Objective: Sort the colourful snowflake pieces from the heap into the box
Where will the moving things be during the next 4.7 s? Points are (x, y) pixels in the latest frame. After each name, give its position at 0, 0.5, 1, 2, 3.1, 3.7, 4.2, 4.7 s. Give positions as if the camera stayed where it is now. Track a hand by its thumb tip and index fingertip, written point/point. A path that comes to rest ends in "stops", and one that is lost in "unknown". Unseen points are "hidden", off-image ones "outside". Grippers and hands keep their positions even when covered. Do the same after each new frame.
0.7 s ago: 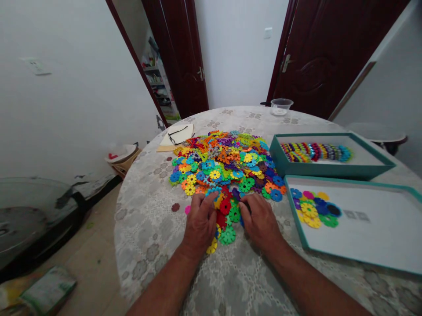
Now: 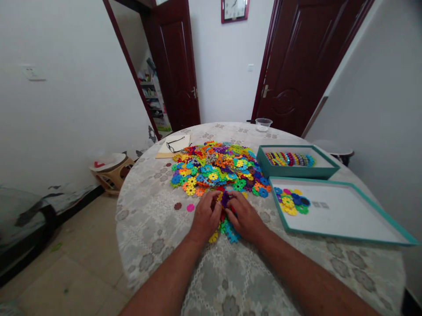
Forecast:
stack of purple, red and yellow square pieces: (224, 199) (227, 204) (241, 195) (236, 204) (233, 209) (241, 203) (246, 198) (244, 199)
left hand: (219, 203)/(222, 194) (222, 206)/(222, 202) (216, 210)/(214, 204) (227, 211)/(230, 198) (221, 208)/(229, 199) (220, 199)/(223, 196) (224, 198)/(230, 193) (222, 200)/(221, 189)
right hand: (229, 210)/(226, 209) (230, 210)/(228, 200) (244, 197)/(242, 195) (239, 206)/(234, 206) (236, 211)/(234, 208) (245, 204)/(240, 201) (247, 199)/(242, 194) (244, 201)/(238, 194)

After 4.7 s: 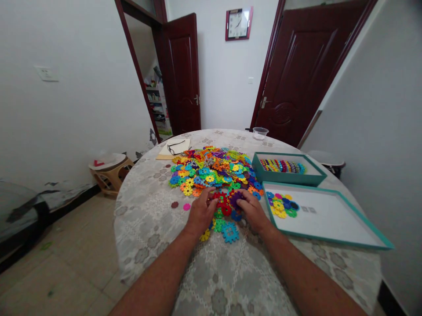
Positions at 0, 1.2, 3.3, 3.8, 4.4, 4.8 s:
stack of purple, red and yellow square pieces: (237, 199) (238, 200) (284, 167) hidden hidden hidden
left hand: (217, 199)/(217, 189) (212, 196)/(214, 199) (213, 197)/(213, 199) (209, 192)/(209, 195) (200, 197)/(206, 189) (209, 195)/(211, 191)
right hand: (238, 201)/(232, 195) (237, 200)/(234, 193) (280, 161)/(284, 163) unknown

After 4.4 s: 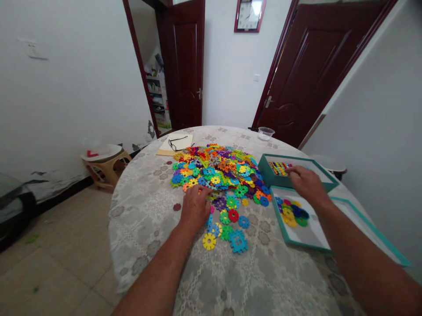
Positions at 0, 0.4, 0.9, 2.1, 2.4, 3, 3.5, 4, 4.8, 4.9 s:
light blue square snowflake piece: (238, 241) (238, 241) (238, 241) (238, 241) (236, 247) (243, 246) (249, 223) (243, 227) (244, 222) (244, 221)
lime green square snowflake piece: hidden hidden (236, 220) (254, 219) (249, 247) (257, 251) (260, 222) (255, 227) stops
left hand: (206, 200)/(211, 191) (215, 198)/(217, 193) (241, 224)/(239, 219) (217, 200)/(218, 198) (217, 204)/(217, 193) (216, 203)/(219, 192) (228, 209)/(227, 207) (228, 214)/(230, 207) (220, 202)/(220, 190) (221, 202)/(220, 188)
right hand: (291, 174)/(284, 173) (248, 222)/(239, 216) (241, 227)/(235, 214) (254, 217)/(247, 211) (250, 243)/(239, 238) (258, 247)/(252, 241) (255, 222)/(251, 214) (251, 226)/(248, 220) (252, 223)/(245, 208) (251, 224)/(244, 208)

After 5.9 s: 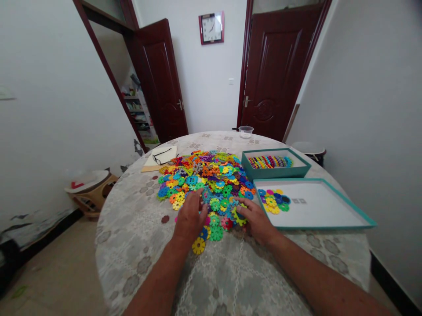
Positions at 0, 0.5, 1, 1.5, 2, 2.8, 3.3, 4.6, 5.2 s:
lime green square snowflake piece: (239, 214) (236, 216) (270, 166) hidden hidden hidden hidden hidden hidden
red round snowflake piece: (227, 223) (227, 223) (227, 223) (227, 223) (227, 223) (226, 224) (231, 225) (237, 230) (235, 238)
green round snowflake piece: (216, 233) (216, 233) (216, 233) (216, 233) (216, 233) (216, 233) (215, 232) (226, 227) (228, 229)
left hand: (205, 205)/(205, 190) (223, 221)/(225, 205) (214, 213)/(216, 206) (212, 211)/(212, 207) (213, 213)/(213, 208) (216, 226)/(218, 216) (220, 245)/(219, 220) (218, 228)/(220, 221) (223, 233)/(226, 228)
right hand: (236, 207)/(232, 200) (233, 209)/(230, 201) (266, 163)/(270, 158) (279, 158)/(283, 151) (237, 215)/(228, 208) (228, 231)/(224, 221) (239, 230)/(230, 223) (240, 233)/(236, 227) (237, 238)/(231, 225)

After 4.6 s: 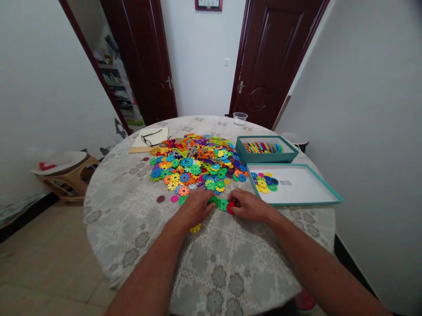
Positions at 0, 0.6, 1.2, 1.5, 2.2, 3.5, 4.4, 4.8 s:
red round snowflake piece: (231, 207) (229, 214) (227, 212) (228, 212) (226, 200) (269, 179) stops
green round snowflake piece: (222, 205) (222, 206) (216, 199) (214, 194) (219, 202) (265, 174) stops
blue round snowflake piece: hidden hidden hidden hidden hidden (231, 207) (231, 193) (226, 190)
yellow round snowflake piece: (195, 228) (195, 228) (195, 228) (195, 228) hidden (193, 225) (214, 191) (215, 188)
left hand: (213, 205)/(215, 200) (218, 210)/(220, 206) (217, 201)/(218, 201) (216, 197)/(215, 199) (222, 195)/(219, 207) (192, 236)/(193, 222) (215, 196)/(209, 182) (216, 195)/(212, 180)
right hand: (234, 209)/(230, 205) (231, 213)/(226, 203) (229, 215)/(229, 208) (230, 215)/(231, 209) (223, 201)/(221, 197) (232, 210)/(230, 205) (230, 197)/(227, 192) (226, 194)/(225, 187)

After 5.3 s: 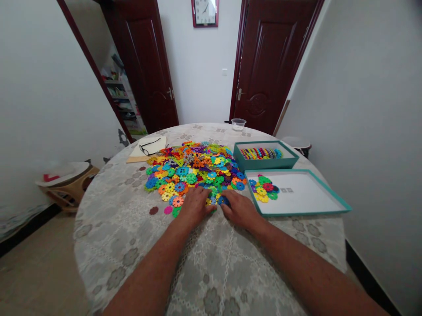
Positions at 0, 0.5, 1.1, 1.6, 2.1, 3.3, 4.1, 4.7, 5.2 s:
blue round snowflake piece: (224, 201) (224, 202) (224, 200) (220, 203) (236, 189) (273, 201) stops
yellow round snowflake piece: (211, 201) hidden hidden (224, 203) (238, 191) (270, 191) stops
left hand: (214, 207)/(212, 192) (210, 207)/(210, 192) (214, 206)/(216, 202) (219, 210)/(220, 196) (220, 202)/(217, 187) (203, 187)/(216, 191) (206, 216)/(201, 197) (214, 210)/(210, 189) (217, 199)/(214, 191)
right hand: (223, 204)/(221, 196) (223, 208)/(220, 198) (223, 205)/(222, 207) (221, 206)/(219, 203) (235, 194)/(235, 187) (208, 230)/(206, 223) (243, 192)/(238, 182) (221, 206)/(216, 194) (220, 206)/(216, 194)

